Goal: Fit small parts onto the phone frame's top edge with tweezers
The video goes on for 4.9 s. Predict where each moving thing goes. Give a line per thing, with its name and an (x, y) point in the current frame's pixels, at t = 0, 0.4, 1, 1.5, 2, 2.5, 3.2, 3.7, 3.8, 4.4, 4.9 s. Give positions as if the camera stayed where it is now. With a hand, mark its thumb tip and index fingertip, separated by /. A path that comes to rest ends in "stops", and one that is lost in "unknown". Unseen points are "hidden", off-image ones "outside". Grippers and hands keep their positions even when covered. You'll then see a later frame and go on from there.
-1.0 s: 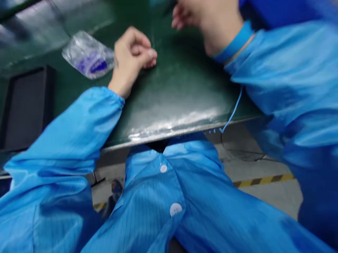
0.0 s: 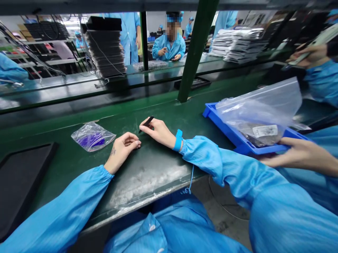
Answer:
black tweezers: (147, 124) (148, 125) (144, 134) (140, 141) (163, 155) (161, 160) (162, 151) (175, 118) (166, 116) (145, 111) (145, 117)
black tray: (193, 83) (193, 83) (193, 83) (193, 83) (193, 83) (185, 86) (151, 96) (144, 137) (145, 147) (148, 164) (148, 164)
silver phone frame with blue strips: hidden hidden hidden hidden hidden hidden (150, 94) (142, 128) (141, 138) (143, 146) (148, 163)
left hand: (142, 141)/(138, 140) (142, 140)/(137, 139) (137, 139)/(134, 137) (140, 138)/(139, 135) (159, 102)/(163, 98) (172, 97)/(172, 92) (137, 104)/(139, 107) (149, 159)/(150, 160) (154, 174)/(153, 175) (141, 165)/(137, 162) (137, 137)/(134, 143)
right hand: (139, 127)/(140, 128) (142, 128)/(141, 130) (138, 137)/(139, 140) (146, 137)/(145, 141) (170, 151)/(168, 152) (167, 158)/(166, 155) (168, 148)/(166, 151) (166, 122)/(169, 125) (158, 121)/(161, 124) (143, 116)/(144, 118) (142, 119)/(143, 122)

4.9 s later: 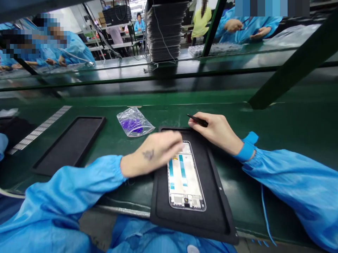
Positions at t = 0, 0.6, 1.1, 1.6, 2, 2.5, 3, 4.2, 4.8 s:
black tweezers: (197, 120) (180, 127) (194, 110) (197, 116) (192, 119) (190, 121) (190, 119) (191, 132) (188, 141)
left hand: (183, 145)/(177, 150) (175, 128)/(172, 132) (173, 128)/(173, 132) (173, 131)/(173, 135) (173, 132)/(173, 136) (173, 133)/(173, 137) (173, 127)/(175, 132) (169, 131)/(172, 134) (168, 140)/(169, 142)
right hand: (193, 122)/(191, 125) (177, 128)/(177, 132) (182, 115)/(178, 116) (182, 119)/(181, 121) (176, 124)/(179, 125) (176, 125)/(178, 128) (178, 119)/(183, 121) (178, 134)/(178, 136) (176, 143)/(173, 140)

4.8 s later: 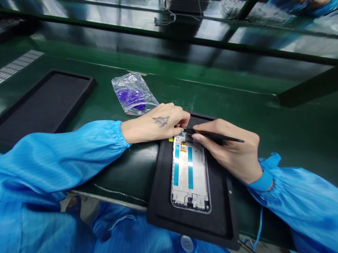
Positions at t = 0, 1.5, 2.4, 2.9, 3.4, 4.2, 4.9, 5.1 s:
black tweezers: (215, 136) (219, 127) (224, 123) (227, 117) (236, 110) (225, 117) stops
left hand: (181, 126)/(182, 130) (181, 123)/(180, 129) (181, 124)/(182, 130) (189, 129)/(185, 132) (186, 116)/(181, 122) (183, 121)/(181, 127) stops
right hand: (194, 134)/(193, 130) (198, 127)/(196, 127) (201, 123)/(201, 125) (206, 117)/(207, 122) (216, 108)/(216, 105) (203, 119)/(201, 117) stops

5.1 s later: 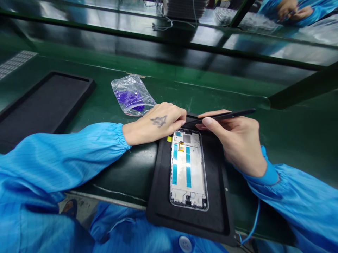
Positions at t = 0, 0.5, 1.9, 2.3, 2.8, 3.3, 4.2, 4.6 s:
black tweezers: (220, 117) (215, 122) (209, 136) (216, 122) (213, 124) (219, 119) (289, 118) outside
left hand: (182, 120)/(180, 127) (181, 121)/(181, 126) (178, 125)/(179, 130) (177, 125)/(181, 130) (175, 125)/(180, 130) (176, 124)/(181, 129) (211, 116)/(191, 119) (234, 165)/(193, 164)
right hand: (201, 118)/(200, 119) (198, 124)/(195, 127) (194, 135)/(189, 132) (199, 123)/(196, 126) (197, 126)/(194, 129) (200, 121)/(199, 124) (255, 114)/(249, 113) (334, 193)/(305, 185)

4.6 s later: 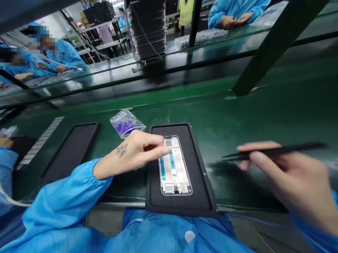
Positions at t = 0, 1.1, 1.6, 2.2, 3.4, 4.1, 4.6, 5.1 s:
black tweezers: (272, 152) (244, 167) (198, 119) (196, 125) (185, 127) stops
left hand: (169, 148)/(152, 155) (138, 172)/(137, 171) (154, 190)/(158, 191) (165, 192)/(163, 190) (133, 123)/(139, 126) (135, 126)/(137, 127) (138, 125)/(139, 127) (135, 124)/(136, 127)
right hand: (247, 150)/(239, 151) (218, 163)/(215, 154) (184, 126)/(183, 123) (186, 127)/(185, 125) (176, 129)/(180, 137) (175, 129)/(179, 136) (175, 129)/(177, 135) (177, 128)/(175, 128)

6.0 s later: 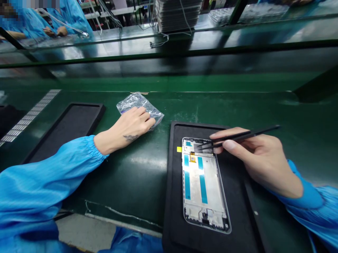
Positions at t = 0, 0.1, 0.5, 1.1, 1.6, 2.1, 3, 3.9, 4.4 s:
black tweezers: (238, 138) (238, 138) (242, 132) (234, 128) (227, 124) (228, 125) (221, 143) (223, 144) (223, 132)
left hand: (148, 120)/(146, 124) (146, 120)/(147, 124) (191, 135)/(195, 139) (186, 134)/(193, 135) (186, 134)/(192, 134) (187, 134)/(195, 133) (183, 133)/(193, 136) stops
right hand: (219, 139)/(211, 138) (219, 138)/(211, 137) (225, 133)/(216, 129) (213, 128)/(206, 128) (210, 124)/(205, 127) (210, 125)/(206, 127) (205, 143)/(197, 140) (207, 145)/(200, 139) (208, 135)/(201, 133)

